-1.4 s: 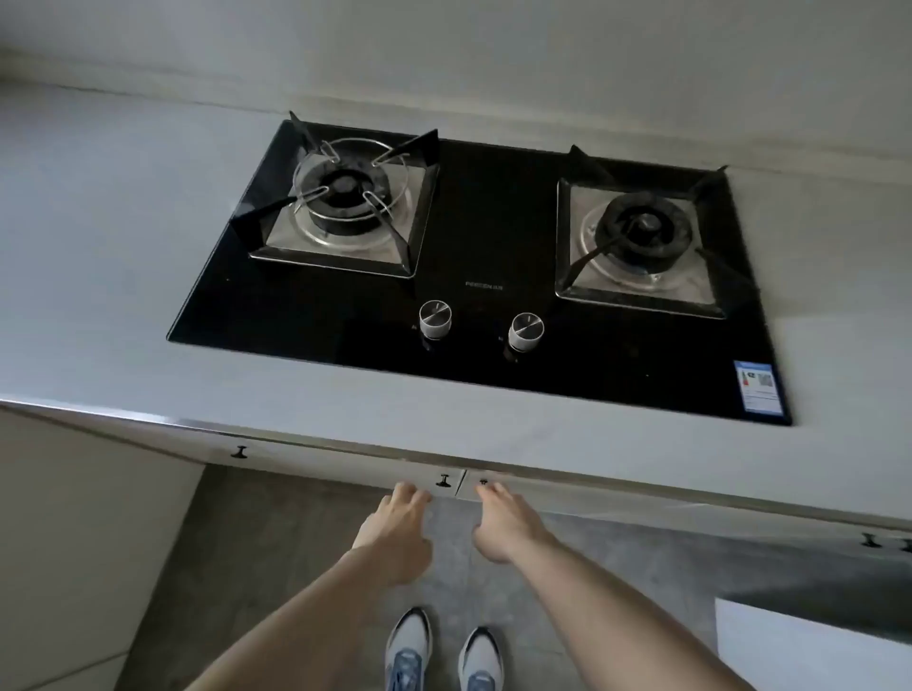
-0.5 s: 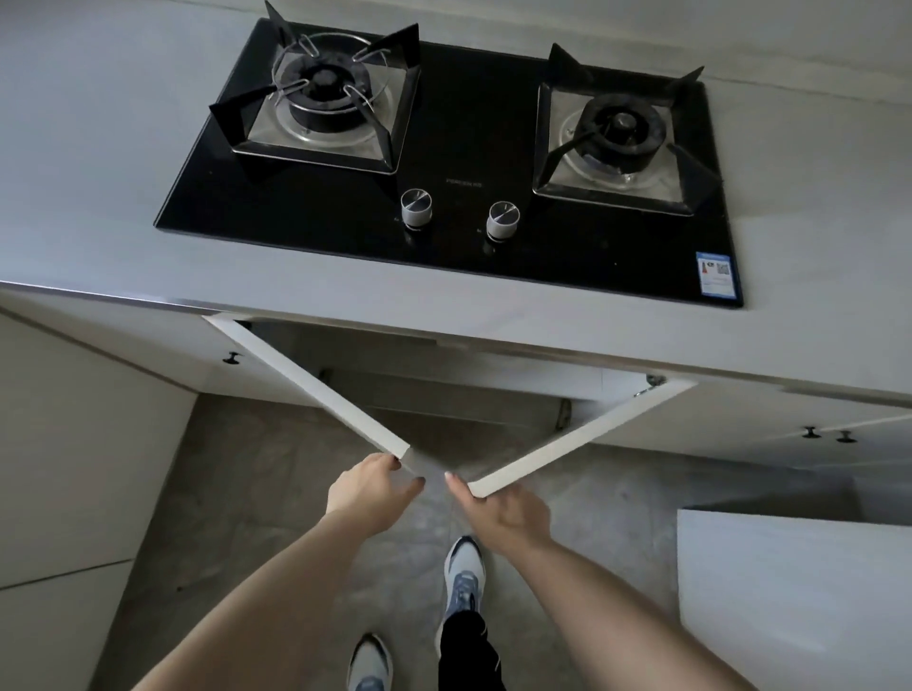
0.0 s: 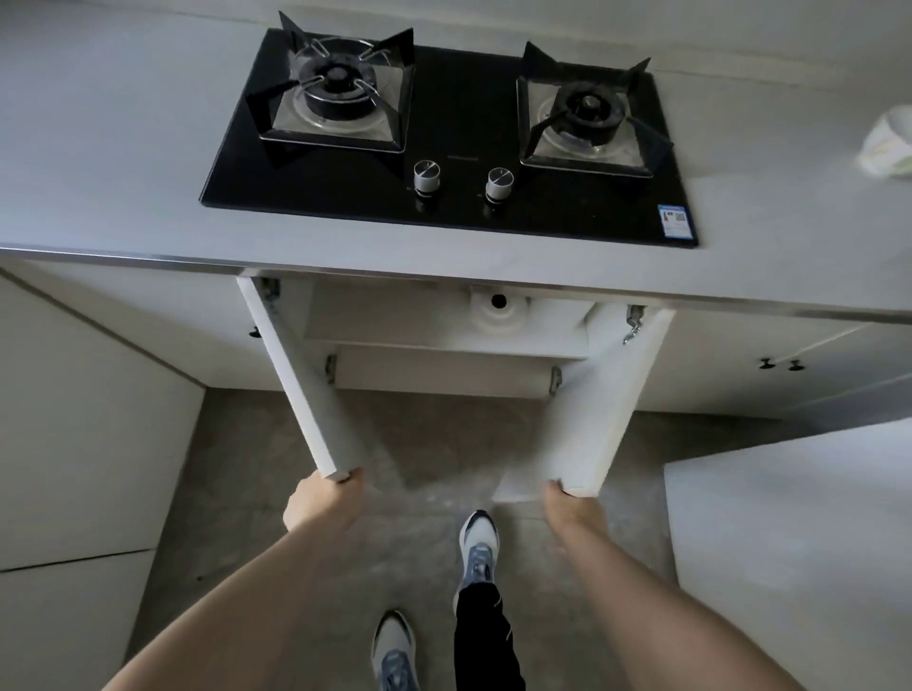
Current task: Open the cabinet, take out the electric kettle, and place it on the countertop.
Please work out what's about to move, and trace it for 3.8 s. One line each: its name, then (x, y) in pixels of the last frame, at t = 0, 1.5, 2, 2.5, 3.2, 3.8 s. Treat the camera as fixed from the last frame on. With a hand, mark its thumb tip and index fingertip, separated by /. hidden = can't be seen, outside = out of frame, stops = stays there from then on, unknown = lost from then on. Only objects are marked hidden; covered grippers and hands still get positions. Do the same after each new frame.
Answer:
white cabinet door: (302, 382) (269, 375) stops
white cabinet door: (598, 406) (633, 347) stops
white electric kettle: hidden hidden hidden hidden (560, 323) (556, 368)
left hand: (353, 472)/(342, 494) (484, 383)/(484, 384) (480, 356)/(480, 352) (497, 342)/(502, 337) (500, 337)/(507, 334) (463, 371)/(470, 367)
right hand: (550, 481)/(557, 510) (555, 316)/(579, 334) unknown

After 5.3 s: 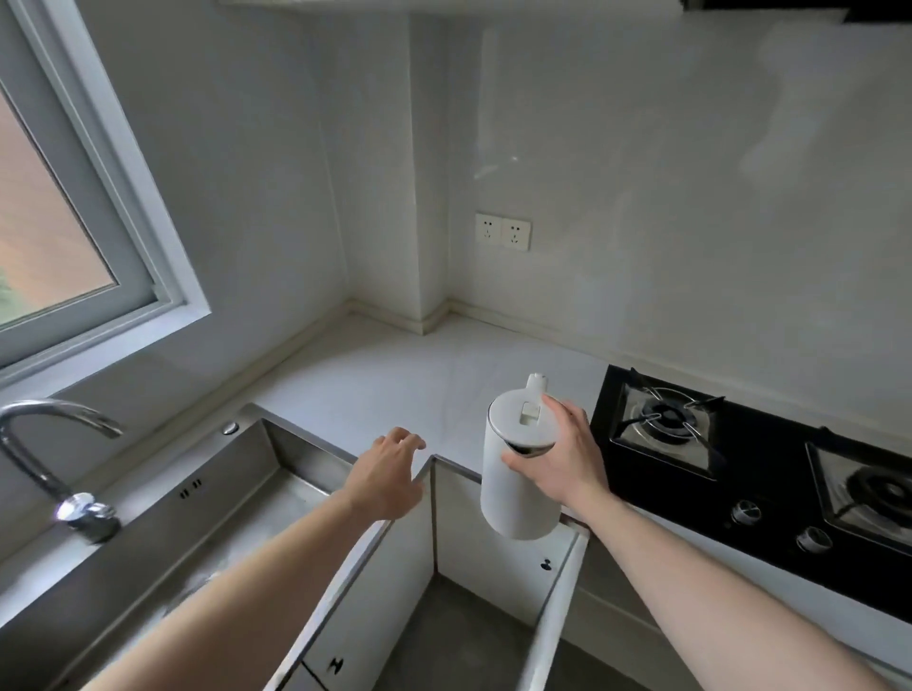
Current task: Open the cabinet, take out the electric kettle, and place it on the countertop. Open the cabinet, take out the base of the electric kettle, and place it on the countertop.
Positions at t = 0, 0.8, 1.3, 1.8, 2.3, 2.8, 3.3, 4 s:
white electric kettle: (522, 463) (496, 360) (481, 334) (479, 327) stops
left hand: (417, 480)/(422, 444) (422, 352)/(426, 336) (428, 325)/(434, 311) (431, 322)/(437, 308) (435, 354)/(443, 339) (486, 459)/(499, 436) (555, 592)/(577, 561) outside/(727, 657)
right hand: (504, 454)/(543, 396) (474, 333)/(504, 304) (462, 308)/(488, 285) (463, 310)/(487, 284) (473, 339)/(486, 312) (543, 478)/(550, 447) (650, 660)/(668, 619) outside

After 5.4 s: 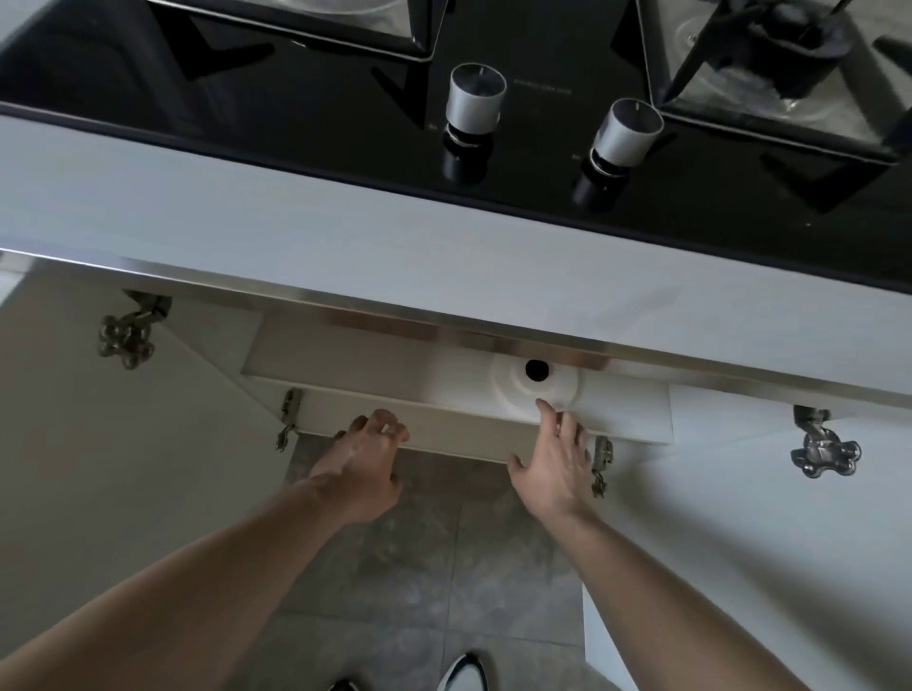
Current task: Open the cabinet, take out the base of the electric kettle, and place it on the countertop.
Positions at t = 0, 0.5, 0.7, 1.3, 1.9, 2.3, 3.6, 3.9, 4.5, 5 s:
round white kettle base: (536, 379) (530, 378) (531, 383) (538, 464) hidden hidden hidden hidden outside outside
black power cord with plug: hidden hidden hidden (469, 392) (203, 568) hidden outside outside outside outside
left hand: (396, 471)/(407, 432) (404, 447)/(417, 410) (398, 443)/(411, 404) (351, 534)/(358, 461) unknown
right hand: (511, 457)/(542, 403) (499, 391)/(530, 385) (506, 402)/(532, 383) (508, 516)/(535, 454) unknown

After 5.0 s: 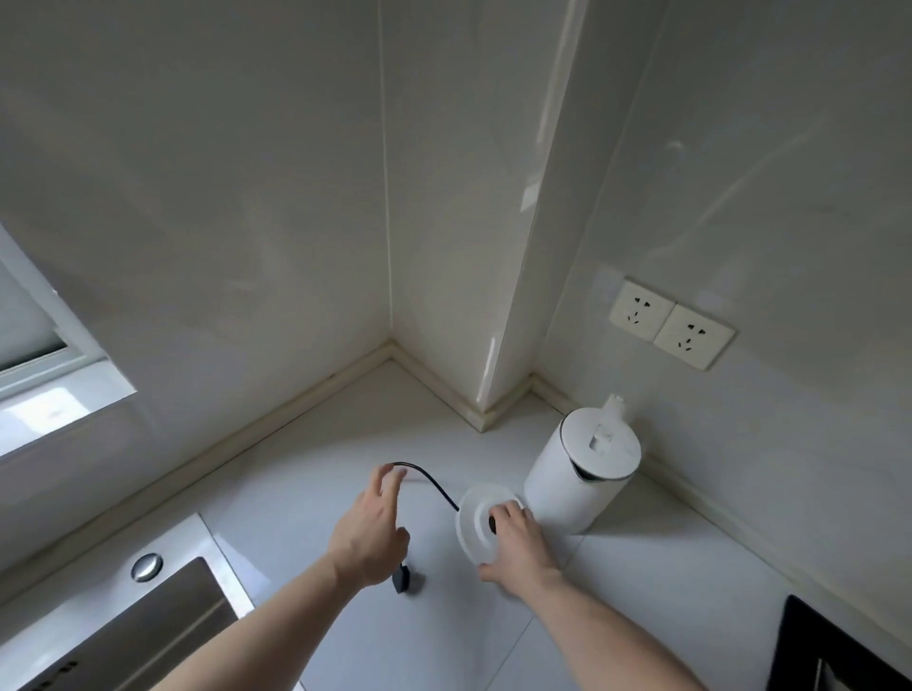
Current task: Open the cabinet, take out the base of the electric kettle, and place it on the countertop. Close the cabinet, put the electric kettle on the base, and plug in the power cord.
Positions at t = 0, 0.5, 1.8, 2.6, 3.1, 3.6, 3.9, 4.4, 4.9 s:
round white kettle base: (493, 524) (505, 509) (513, 516) stops
left hand: (396, 529)/(401, 474) (445, 582)/(466, 537) outside outside outside outside outside outside outside
right hand: (477, 568)/(491, 521) (494, 547)/(501, 497) outside unknown

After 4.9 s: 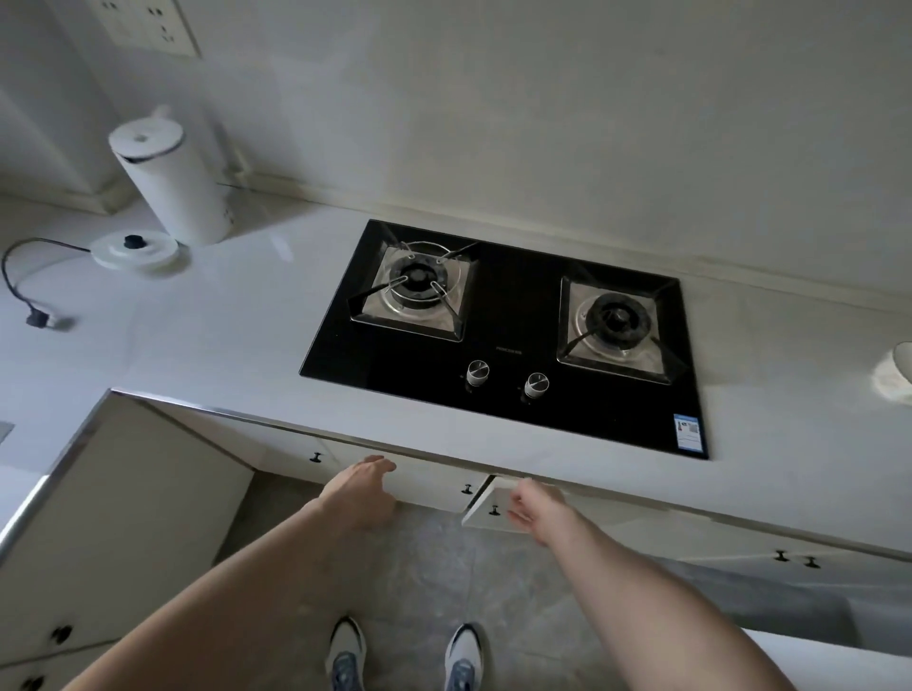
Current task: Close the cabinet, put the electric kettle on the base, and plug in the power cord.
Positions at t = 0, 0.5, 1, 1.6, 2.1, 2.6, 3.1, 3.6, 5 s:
white electric kettle: (172, 180) (172, 180) (172, 180) (172, 180) (172, 180) (172, 180) (168, 184) (187, 189) (113, 204)
black power cord with plug: (17, 282) (17, 282) (17, 282) (17, 282) (17, 282) (17, 282) (17, 282) (17, 282) (22, 301)
left hand: (381, 495)/(393, 459) (362, 493)/(377, 459) (205, 454)/(231, 418) outside/(4, 330) (8, 310)/(11, 274) (71, 278)/(85, 242) (93, 286)/(114, 254) (94, 288)/(123, 260) (28, 305)/(3, 305)
right hand: (514, 501)/(514, 493) (501, 488)/(503, 480) (338, 444)/(349, 414) (139, 311)/(140, 273) (128, 202)/(109, 156) (151, 150)/(89, 94) (162, 142)/(92, 115) (147, 168)/(138, 120) (34, 177)/(73, 139)

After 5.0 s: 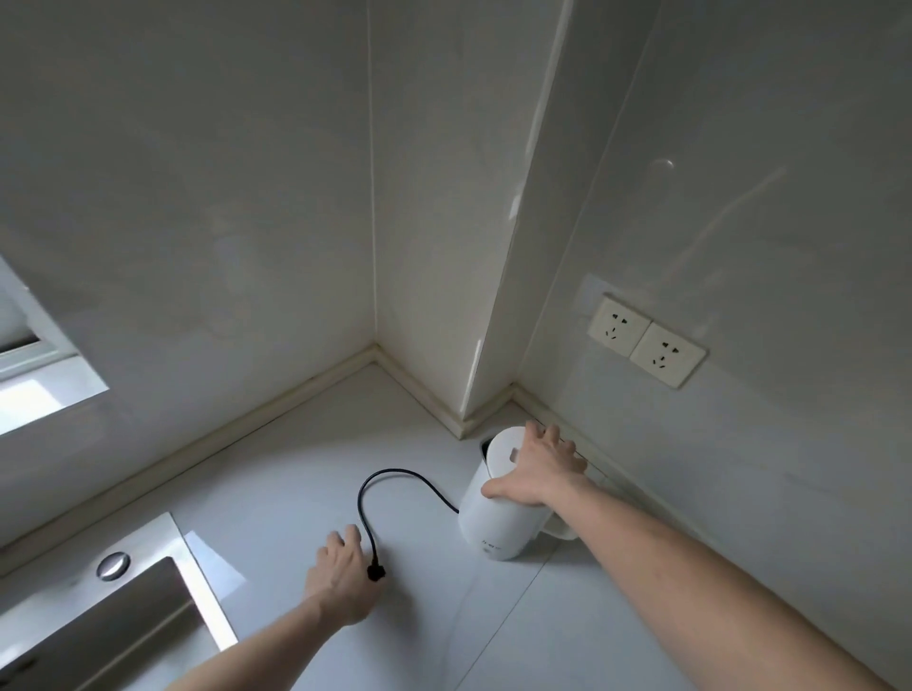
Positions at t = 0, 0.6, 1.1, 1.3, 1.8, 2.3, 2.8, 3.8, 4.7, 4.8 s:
white electric kettle: (509, 494) (543, 501) (587, 492) (591, 488) (596, 483) (598, 491) (606, 491) stops
black power cord with plug: (369, 541) (407, 478) (495, 398) (523, 378) (565, 379) (625, 365) (654, 367) stops
left hand: (380, 573)/(358, 553) (408, 498)/(413, 483) (501, 398)/(504, 388) (531, 375)/(519, 356) (575, 378)/(573, 357) (627, 367)/(620, 359) (651, 368)/(649, 362) (650, 377)/(652, 368) (646, 372)/(639, 375) (663, 370)/(654, 377)
right hand: (491, 492)/(527, 440) (533, 502)/(574, 430) (583, 487)/(623, 418) (592, 480)/(632, 413) (585, 469)/(645, 412) (590, 483)/(645, 423) (626, 493)/(681, 436) (637, 500)/(678, 453) (645, 496)/(662, 448) (642, 495)/(664, 449)

